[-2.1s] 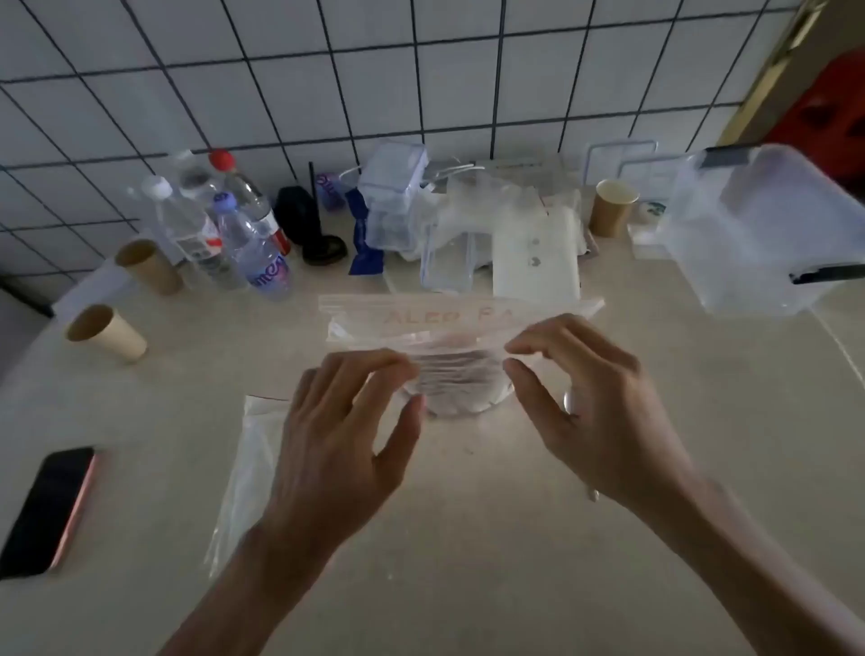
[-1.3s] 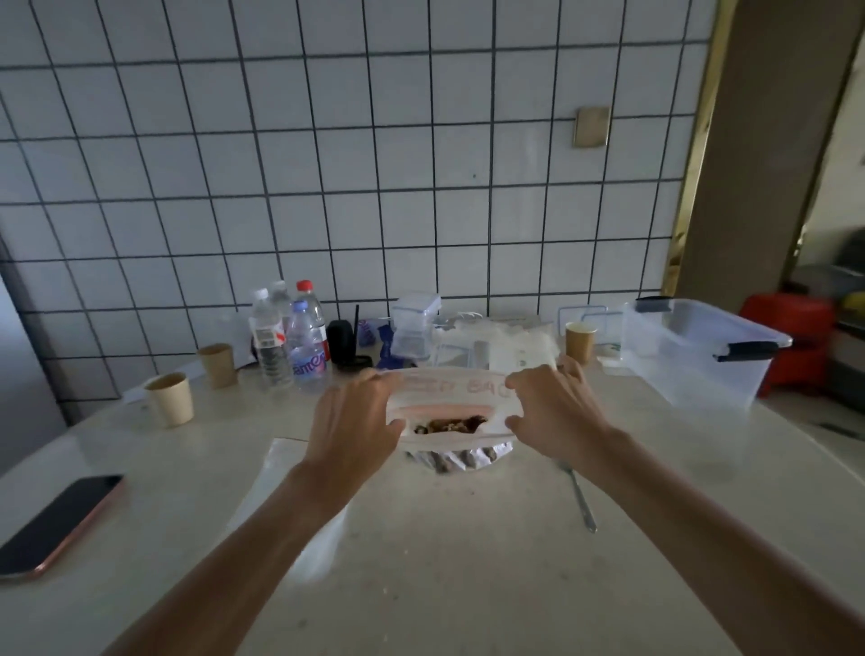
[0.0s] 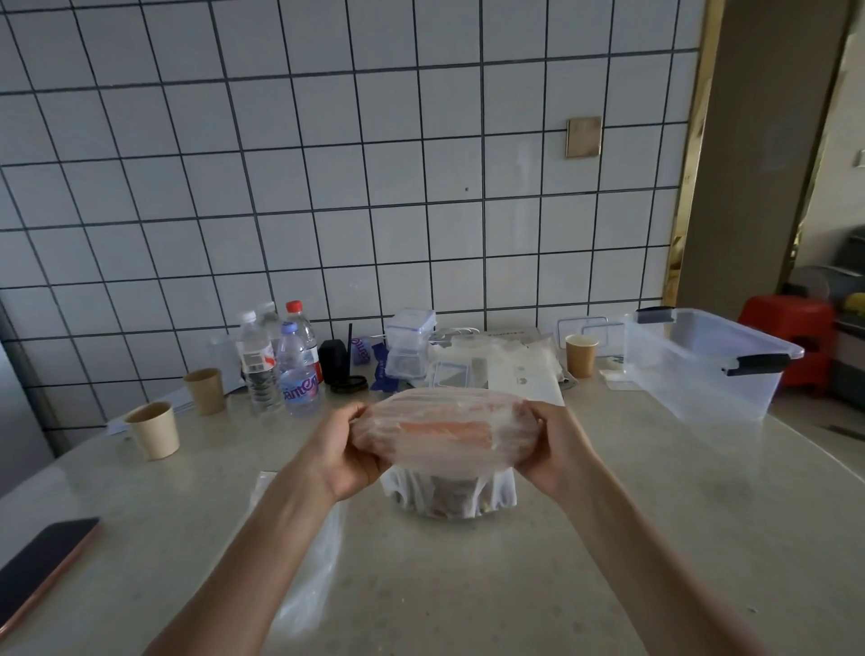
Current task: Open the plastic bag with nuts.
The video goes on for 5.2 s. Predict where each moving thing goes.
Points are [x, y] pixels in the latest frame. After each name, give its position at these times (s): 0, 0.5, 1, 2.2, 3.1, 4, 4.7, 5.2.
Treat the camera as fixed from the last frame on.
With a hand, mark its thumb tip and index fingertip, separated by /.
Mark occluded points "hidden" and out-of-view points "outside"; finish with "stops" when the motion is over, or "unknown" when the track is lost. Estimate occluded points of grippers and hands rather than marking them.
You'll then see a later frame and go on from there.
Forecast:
large plastic bag of nuts: [447, 452] [454, 465] [455, 467] [456, 482] [454, 478] [459, 471] [458, 492] [457, 495]
left hand: [377, 407]/[389, 411] [388, 431]/[402, 426] [387, 431]/[397, 430] [360, 420]/[362, 445] [403, 420]/[410, 442] [382, 456]/[399, 446] [418, 455]/[411, 462] [411, 457]/[414, 474]
right hand: [511, 412]/[503, 404] [506, 412]/[509, 424] [514, 419]/[528, 430] [515, 415]/[526, 433] [486, 417]/[496, 442] [525, 458]/[517, 454] [482, 464]/[504, 461] [499, 435]/[493, 457]

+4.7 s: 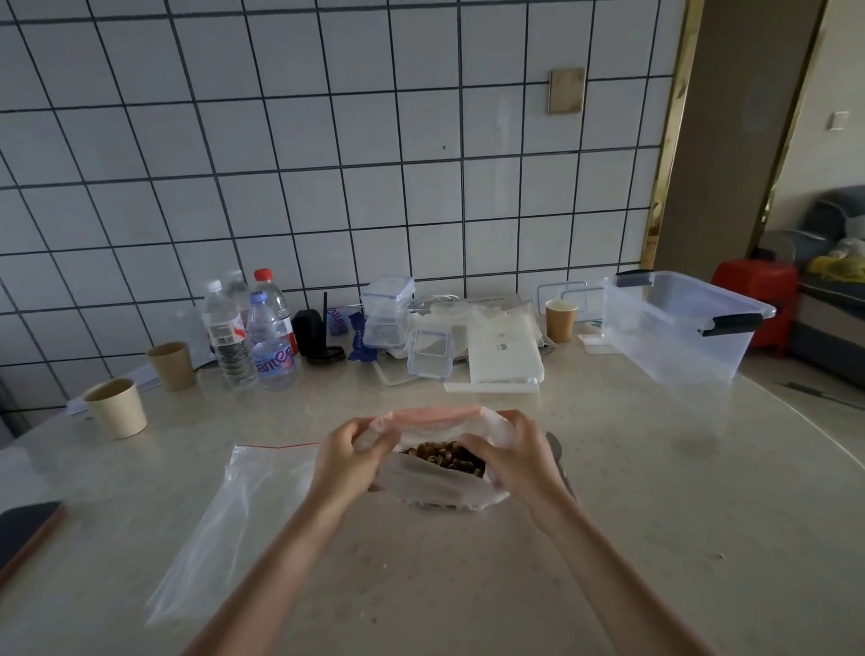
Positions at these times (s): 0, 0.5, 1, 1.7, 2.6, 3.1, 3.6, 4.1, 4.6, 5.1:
large plastic bag of nuts: [439, 459] [438, 461] [437, 471] [439, 461] [429, 467] [436, 477] [434, 498] [430, 456] [429, 453] [425, 445]
left hand: [397, 423]/[390, 431] [391, 426]/[394, 442] [381, 444]/[360, 478] [370, 486]/[381, 456] [378, 422]/[385, 445] [411, 442]/[408, 439] [412, 516]/[394, 450] [410, 475]/[383, 410] [400, 467]/[388, 411] [310, 467]/[308, 459]
right hand: [462, 431]/[485, 426] [480, 401]/[474, 423] [489, 440]/[505, 470] [506, 459]/[516, 436] [481, 418]/[478, 440] [466, 425]/[477, 417] [461, 509]/[452, 459] [470, 469]/[450, 420] [462, 453]/[466, 426] [450, 487]/[445, 496]

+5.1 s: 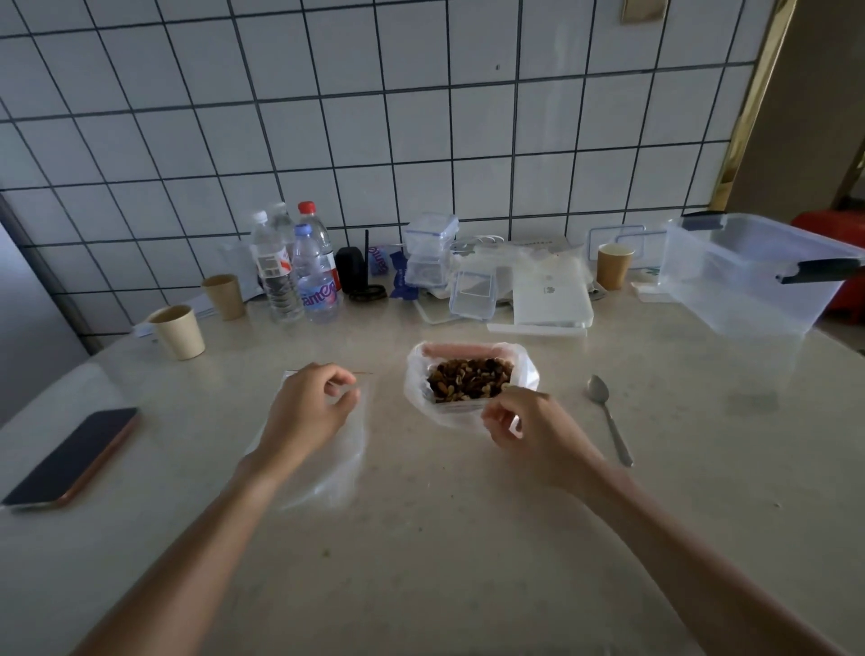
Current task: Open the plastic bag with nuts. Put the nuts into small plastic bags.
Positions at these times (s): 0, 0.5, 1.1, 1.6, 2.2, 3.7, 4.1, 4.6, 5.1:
small clear zip bag: [322, 446] [315, 426] [343, 405] [476, 390] [478, 386] [468, 381] [465, 375] stops
left hand: [356, 394]/[353, 386] [307, 414]/[303, 419] [347, 364]/[341, 366] [442, 335]/[410, 315] [458, 362]/[446, 372] [438, 355]/[454, 354] [429, 360]/[455, 358] [441, 367]/[436, 361] [421, 361]/[419, 362]
right hand: [493, 420]/[488, 428] [485, 443]/[480, 447] [465, 411]/[467, 412] [485, 355]/[472, 354] [461, 382]/[466, 353] [505, 354]/[477, 361] [510, 353]/[475, 354] [493, 368]/[492, 371] [502, 362]/[507, 364]

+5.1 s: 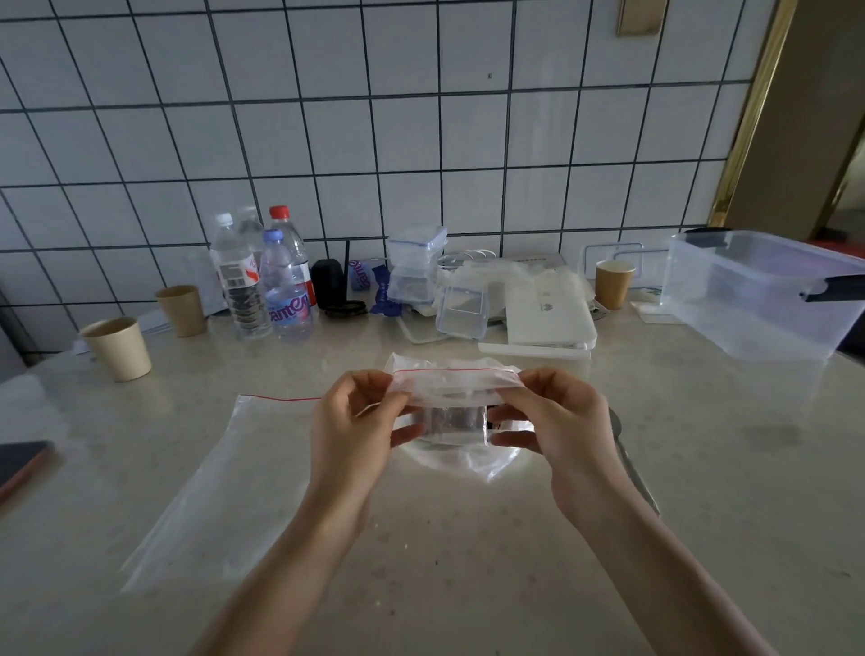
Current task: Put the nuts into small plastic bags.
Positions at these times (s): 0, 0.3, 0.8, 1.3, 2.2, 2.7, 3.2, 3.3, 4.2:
small clear zip bag: [450, 399] [460, 392] [467, 392] [452, 390] [456, 391] [460, 392] [453, 394] [451, 390] [465, 395]
left hand: [401, 385]/[399, 386] [414, 384]/[426, 371] [411, 374]/[433, 374] [432, 397]/[411, 412] [415, 395]/[418, 379] [422, 377]/[441, 377] [444, 402]/[455, 378] [443, 405]/[445, 386] [427, 380]/[445, 369]
right hand: [500, 386]/[506, 389] [503, 382]/[493, 382] [517, 368]/[493, 374] [480, 395]/[478, 397] [496, 390]/[489, 383] [506, 375]/[477, 372] [486, 382]/[463, 376] [473, 404]/[462, 395] [506, 383]/[477, 381]

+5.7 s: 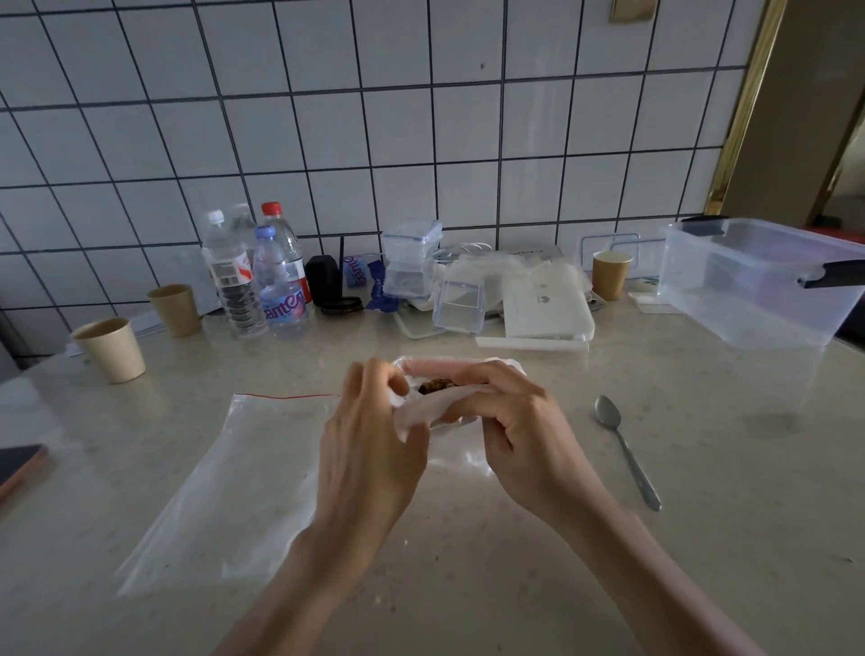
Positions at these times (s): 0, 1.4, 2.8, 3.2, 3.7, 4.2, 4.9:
small clear zip bag: [439, 410] [464, 485] [468, 494] stops
metal spoon: [627, 450] [627, 450] [539, 407] [534, 385] [517, 388] [507, 391] [501, 392]
left hand: [420, 405]/[407, 395] [471, 501]/[456, 463] [431, 393]/[423, 380] [422, 383]/[410, 363] [435, 386]/[415, 348] [436, 390]/[422, 351] [425, 384]/[413, 352]
right hand: [493, 409]/[420, 417] [483, 494]/[476, 480] [516, 420]/[511, 406] [547, 355]/[528, 385] [532, 372]/[509, 387] [517, 383]/[492, 393] [510, 381]/[485, 390]

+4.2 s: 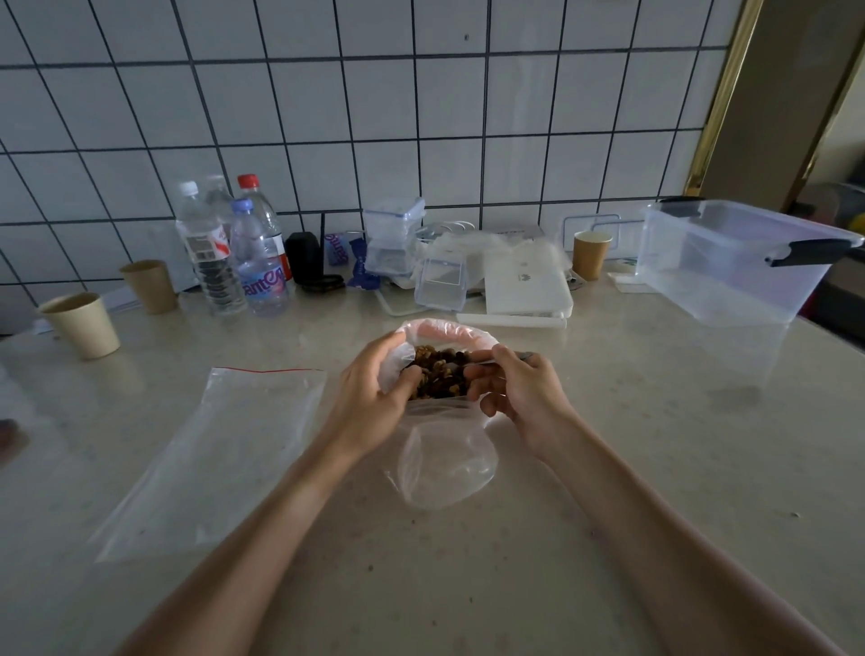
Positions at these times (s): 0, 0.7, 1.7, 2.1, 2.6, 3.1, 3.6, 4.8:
metal spoon: [484, 363] [477, 363] [484, 407] [492, 383] [519, 358] [476, 370] [467, 369] [495, 382]
left hand: [415, 363]/[402, 325] [404, 357]/[393, 326] [406, 422]/[405, 446] [403, 416]/[399, 431] [400, 367]/[360, 386] [394, 364]/[380, 357] [392, 361]/[379, 347] [402, 420]/[400, 430]
right hand: [495, 357]/[471, 366] [488, 355]/[464, 364] [490, 361]/[480, 405] [506, 343]/[485, 382] [540, 323]/[526, 350] [488, 347]/[481, 362] [502, 355]/[482, 366] [511, 316]/[504, 365]

